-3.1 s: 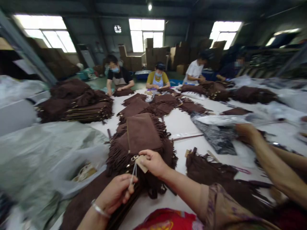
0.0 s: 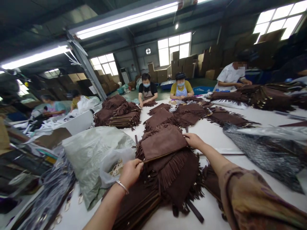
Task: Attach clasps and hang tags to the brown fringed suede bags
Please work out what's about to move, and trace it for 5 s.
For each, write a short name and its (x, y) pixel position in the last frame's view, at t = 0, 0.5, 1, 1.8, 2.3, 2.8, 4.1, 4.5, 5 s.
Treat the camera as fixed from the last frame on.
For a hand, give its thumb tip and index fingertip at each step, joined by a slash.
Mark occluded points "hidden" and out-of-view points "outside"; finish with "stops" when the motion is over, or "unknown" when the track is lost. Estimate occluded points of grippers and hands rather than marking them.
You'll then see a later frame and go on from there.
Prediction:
kraft paper hang tag with string: hidden hidden hidden hidden hidden hidden hidden (111, 168) (123, 170)

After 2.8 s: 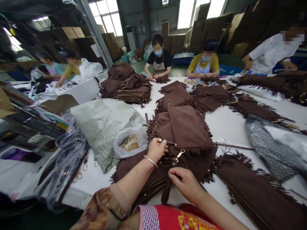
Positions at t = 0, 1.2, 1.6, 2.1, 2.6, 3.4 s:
kraft paper hang tag with string: hidden hidden (127, 146) (144, 153) hidden hidden
right hand: (170, 175)/(168, 179) (177, 184)/(174, 182) (175, 188)/(171, 189) (180, 178)/(175, 175) (183, 182)/(178, 177) (192, 153)/(189, 155)

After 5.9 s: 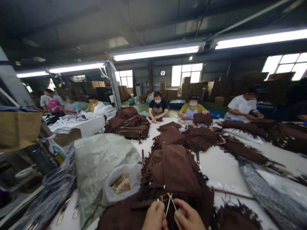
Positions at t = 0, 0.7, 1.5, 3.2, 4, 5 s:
brown fringed suede bag: (180, 171) (182, 170) (181, 170) outside outside outside
brown fringed suede bag: (156, 176) (156, 176) (156, 176) (178, 167) (184, 167) (172, 170)
kraft paper hang tag with string: (178, 221) (175, 215) (176, 205) hidden hidden hidden
left hand: (168, 201)/(166, 211) (176, 217)/(174, 225) (179, 223)/(182, 221) (179, 189)/(178, 183) (162, 151)/(163, 150) (165, 194)/(165, 197)
right hand: (176, 212)/(171, 207) (173, 213)/(173, 220) (181, 206)/(174, 205) (257, 219)/(252, 213) (201, 201)/(195, 193) (184, 210)/(185, 215)

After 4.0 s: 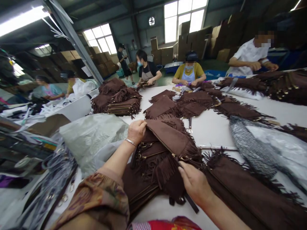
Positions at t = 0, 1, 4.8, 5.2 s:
brown fringed suede bag: (170, 138) (157, 143) stops
left hand: (145, 126)/(147, 124) (151, 164)/(151, 166) unknown
right hand: (182, 168)/(178, 161) (168, 174)/(169, 177) (173, 185)/(173, 194) (164, 186)/(169, 193)

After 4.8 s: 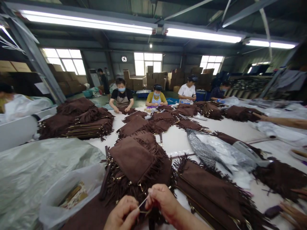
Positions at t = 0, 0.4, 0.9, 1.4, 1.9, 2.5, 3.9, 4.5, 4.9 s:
brown fringed suede bag: (133, 158) (133, 158) (133, 158) (133, 158) (131, 161) (129, 160) (127, 161) stops
kraft paper hang tag with string: (144, 202) (141, 200) (145, 195) hidden hidden hidden (153, 168) (150, 166) (148, 168)
right hand: (150, 189)/(151, 201) (142, 196)/(147, 203) (143, 203)/(147, 209) (142, 211)/(139, 214) (147, 190)/(145, 194) (144, 186)/(146, 190) (140, 185)/(138, 182) (141, 185)/(138, 183) (140, 187)/(137, 185)

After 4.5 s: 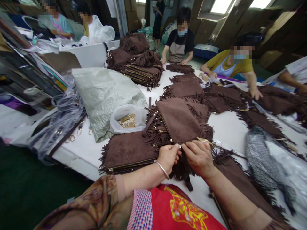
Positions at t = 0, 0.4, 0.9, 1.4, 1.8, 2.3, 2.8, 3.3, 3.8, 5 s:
kraft paper hang tag with string: (203, 141) (199, 141) (198, 142) (193, 137) (191, 137) (192, 136) (192, 136) (193, 137) (193, 137) hidden
left hand: (179, 144)/(180, 152) (179, 147)/(180, 153) (177, 146)/(182, 150) (176, 145)/(179, 146) (174, 146)/(175, 146) (173, 143)/(172, 146) (175, 145)/(174, 146) (174, 145)/(173, 146) (173, 146)/(173, 145) (169, 143)/(171, 144)
right hand: (185, 150)/(182, 146) (182, 150)/(179, 146) (180, 149)/(178, 146) (181, 143)/(178, 142) (179, 143)/(175, 143) (179, 142)/(176, 143) stops

